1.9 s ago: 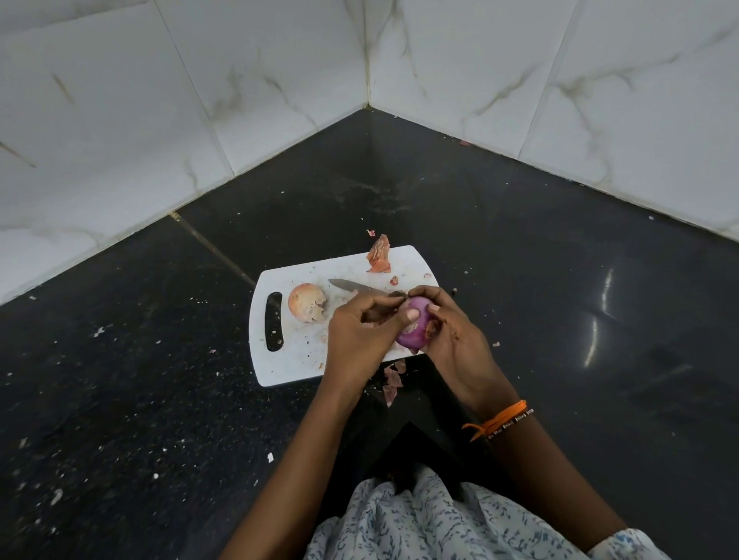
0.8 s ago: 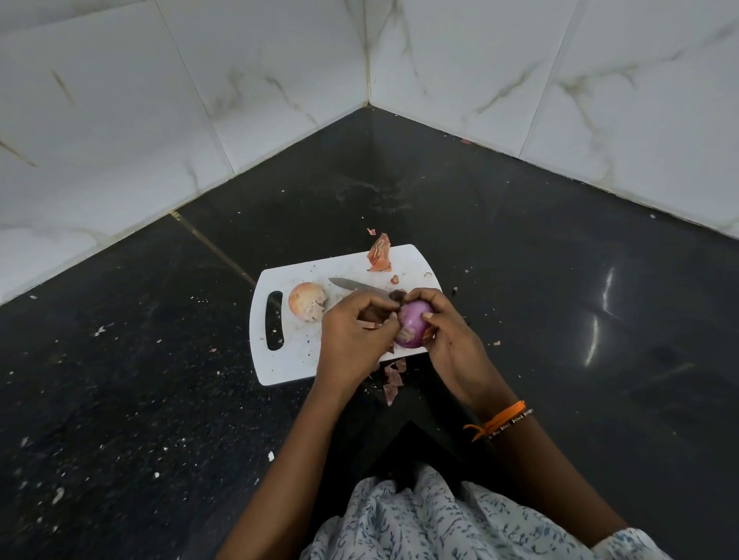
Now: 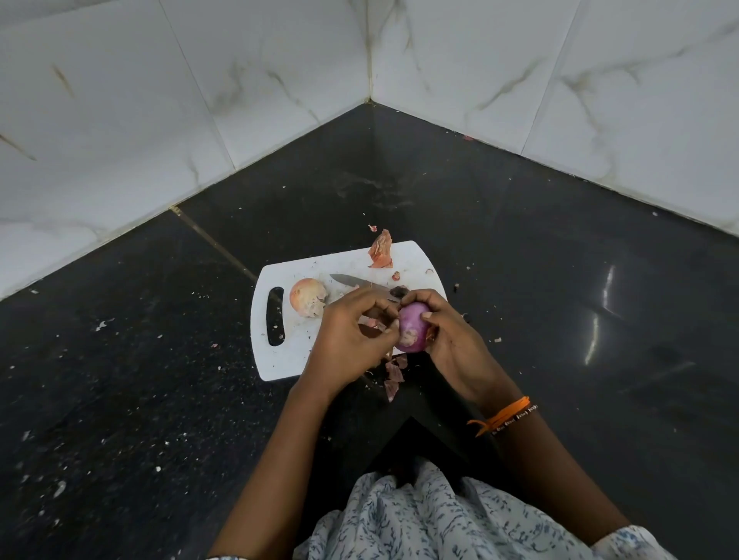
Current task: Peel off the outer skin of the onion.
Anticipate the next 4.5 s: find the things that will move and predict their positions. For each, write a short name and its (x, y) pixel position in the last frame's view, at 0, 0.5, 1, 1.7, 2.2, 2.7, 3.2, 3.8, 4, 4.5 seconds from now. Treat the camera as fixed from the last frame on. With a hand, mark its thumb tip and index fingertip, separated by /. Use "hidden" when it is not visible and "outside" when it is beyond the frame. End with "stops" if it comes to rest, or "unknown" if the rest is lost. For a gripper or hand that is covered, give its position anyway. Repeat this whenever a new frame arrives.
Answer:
purple onion: (415, 327) (419, 319) (419, 331) (408, 321) (401, 317) (398, 317) (402, 318) stops
left hand: (397, 325)/(400, 318) (359, 296)/(366, 279) (397, 299)/(398, 300) (413, 308)/(412, 287) (391, 294)/(402, 288) (378, 297)/(394, 290) (404, 302)/(404, 284) (396, 309)/(395, 290) (403, 315)/(397, 293) (379, 306)/(389, 296)
right hand: (422, 315)/(401, 303) (441, 313)/(413, 293) (418, 317)/(419, 294) (415, 334)/(415, 294) (395, 337)/(408, 291) (389, 339)/(408, 293) (388, 340)/(405, 295) (389, 336)/(412, 289) stops

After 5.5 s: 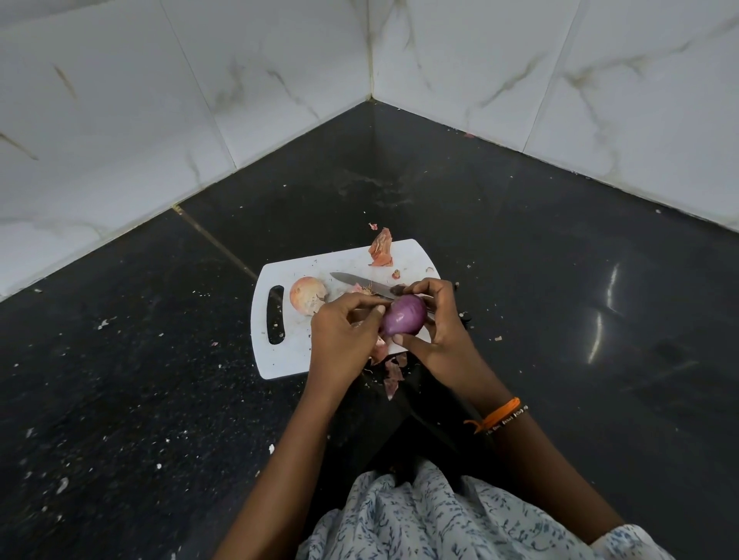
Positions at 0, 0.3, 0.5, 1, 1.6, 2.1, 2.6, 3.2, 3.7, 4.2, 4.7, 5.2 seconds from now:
purple onion: (403, 316) (405, 317) (403, 318) (401, 322) (400, 321) (399, 322) (399, 319) (393, 320) (393, 321) (383, 325) (389, 323) (395, 318)
left hand: (380, 307)/(391, 298) (404, 317)/(402, 304) (401, 323)/(397, 313) (395, 326)/(387, 328) (363, 299)/(378, 303) (365, 300)/(367, 299) (401, 303)/(401, 289) (369, 309)/(383, 292) (394, 309)/(388, 291) (404, 308)/(381, 292) (366, 303)/(385, 293) (387, 310)/(387, 293)
right hand: (389, 337)/(410, 289) (389, 337)/(409, 290) (390, 340)/(405, 293) (385, 342)/(400, 299) (386, 340)/(408, 294) (391, 345)/(412, 293) (400, 347)/(415, 292) (387, 346)/(403, 295) (389, 348)/(403, 299) (381, 350)/(393, 296) (383, 346)/(403, 294) (392, 344)/(410, 290)

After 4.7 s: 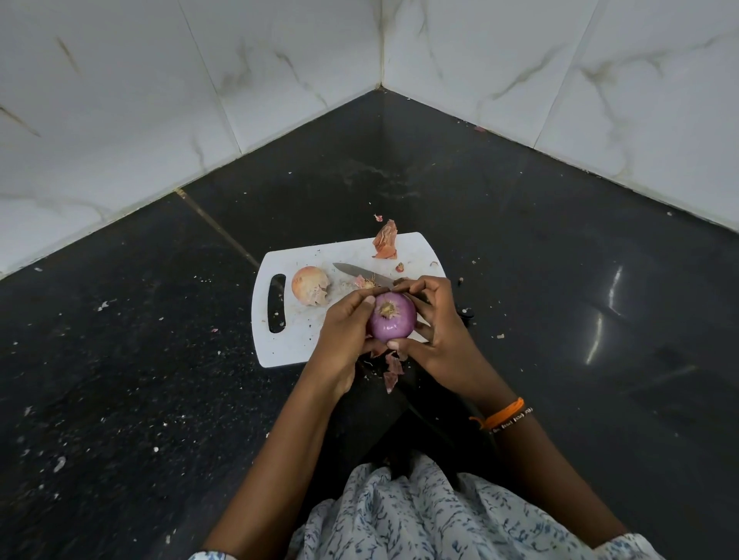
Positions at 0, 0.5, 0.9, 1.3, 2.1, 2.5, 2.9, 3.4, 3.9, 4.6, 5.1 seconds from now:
purple onion: (391, 316) (398, 312) (396, 312) (396, 313) (404, 313) (410, 312) (408, 314) (406, 306) (417, 321) stops
left hand: (368, 295)/(388, 286) (389, 303)/(391, 286) (379, 304)/(387, 284) (390, 304)/(391, 286) (409, 306)/(394, 302) (389, 296)/(398, 302) (409, 304)/(397, 307) (379, 300)/(399, 300) (412, 316)/(407, 277) (415, 311)/(415, 294) (417, 315)/(416, 294)
right hand: (385, 339)/(407, 287) (393, 337)/(414, 284) (392, 336)/(414, 283) (391, 338)/(412, 285) (421, 291)/(394, 285) (431, 292)/(400, 288) (420, 299)/(397, 294) (395, 323)/(402, 273) (426, 310)/(404, 295) stops

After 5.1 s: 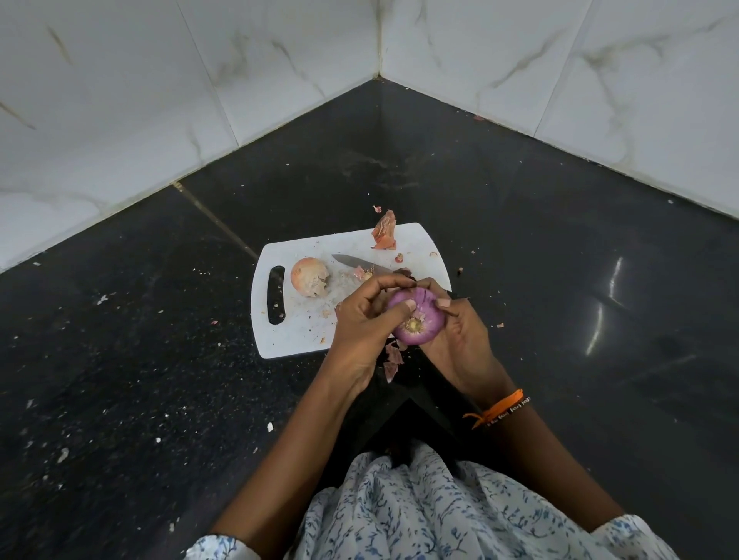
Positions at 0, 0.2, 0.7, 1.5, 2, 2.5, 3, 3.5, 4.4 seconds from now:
left hand: (416, 304)/(415, 282) (411, 294)/(415, 286) (416, 317)/(407, 290) (399, 313)/(400, 295) (401, 315)/(405, 302) (390, 301)/(389, 296) (396, 293)/(400, 290) (421, 309)/(422, 298) (415, 317)/(424, 291)
right hand: (424, 297)/(402, 288) (423, 302)/(400, 287) (421, 302)/(391, 296) (419, 304)/(395, 297) (421, 307)/(402, 298) (409, 304)/(392, 297) (430, 297)/(400, 297) (422, 286)/(395, 297) (425, 287)/(403, 298)

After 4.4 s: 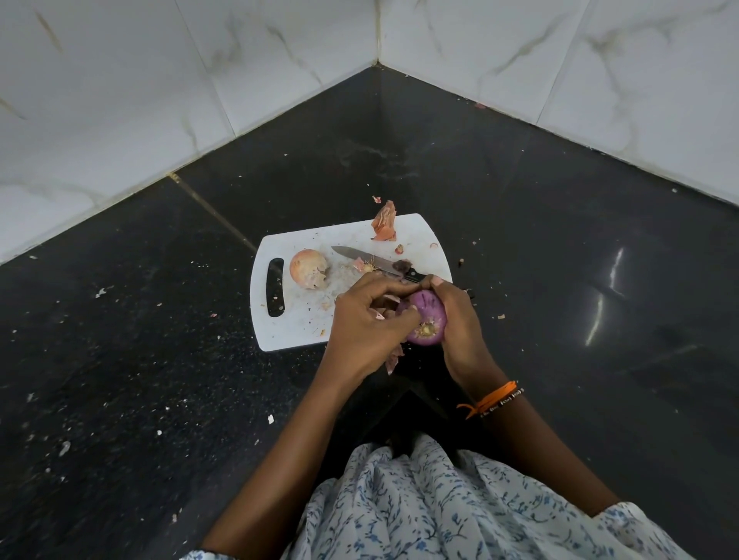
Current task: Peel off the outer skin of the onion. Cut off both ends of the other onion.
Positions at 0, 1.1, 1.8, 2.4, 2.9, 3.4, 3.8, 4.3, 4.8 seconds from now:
purple onion: (423, 318) (421, 318) (419, 317) (406, 300) (411, 287) (405, 292) (410, 272) (422, 219) (417, 220)
left hand: (416, 308)/(424, 283) (413, 306)/(414, 289) (379, 276)/(386, 282) (352, 290)/(379, 294) (377, 280)/(380, 276) (397, 295)/(396, 271) (374, 276)/(387, 262) (367, 271)/(396, 278) (376, 260)/(390, 261)
right hand: (425, 278)/(403, 290) (424, 283)/(407, 292) (424, 278)/(406, 288) (418, 278)/(398, 271) (420, 279)/(413, 260) (423, 284)/(409, 265) (405, 294)/(411, 248) (417, 230)/(429, 197) (414, 224)/(422, 198)

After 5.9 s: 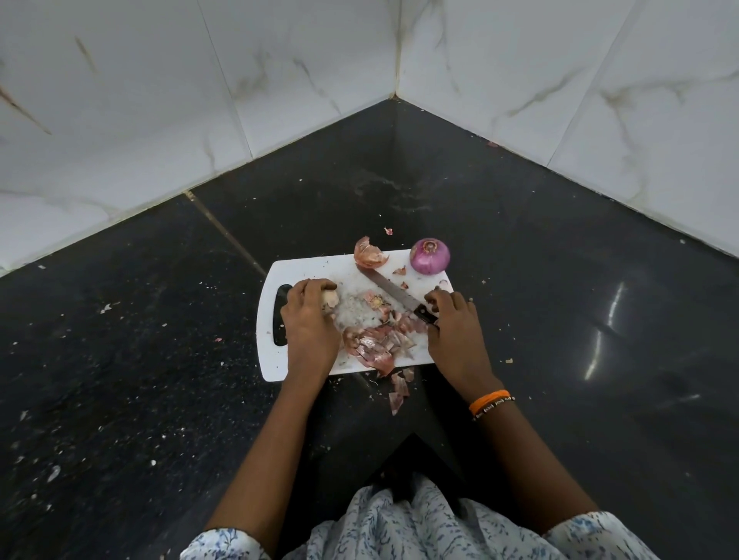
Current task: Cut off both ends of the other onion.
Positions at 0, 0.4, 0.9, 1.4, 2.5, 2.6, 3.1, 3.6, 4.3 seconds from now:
pale orange unpeeled onion: (322, 299) (327, 298) (334, 299) (329, 298) (373, 284) (380, 283) (393, 296) (376, 292) (375, 293)
black-handled knife: (405, 299) (399, 281) (394, 290) (385, 287) (412, 290) (413, 289) (413, 290) stops
large orange piece of onion skin: (369, 254) (369, 254) (359, 253) (319, 261) (316, 270) stops
pile of pink onion peels: (379, 342) (379, 342) (378, 340) (362, 350) (374, 356) stops
left hand: (317, 320)/(331, 284) (327, 317)/(335, 282) (335, 318)/(343, 284) (332, 317)/(333, 280) (376, 289)/(367, 259) (374, 279)/(372, 257) (404, 305)/(394, 272) (368, 297)/(379, 269) (378, 295)/(367, 268)
right hand: (436, 324)/(428, 295) (429, 310)/(421, 290) (413, 332)/(412, 301) (407, 322)/(399, 299) (433, 318)/(413, 304) (430, 314)/(411, 306) (422, 320)/(404, 316) (426, 318)/(407, 311) (424, 319)/(406, 322)

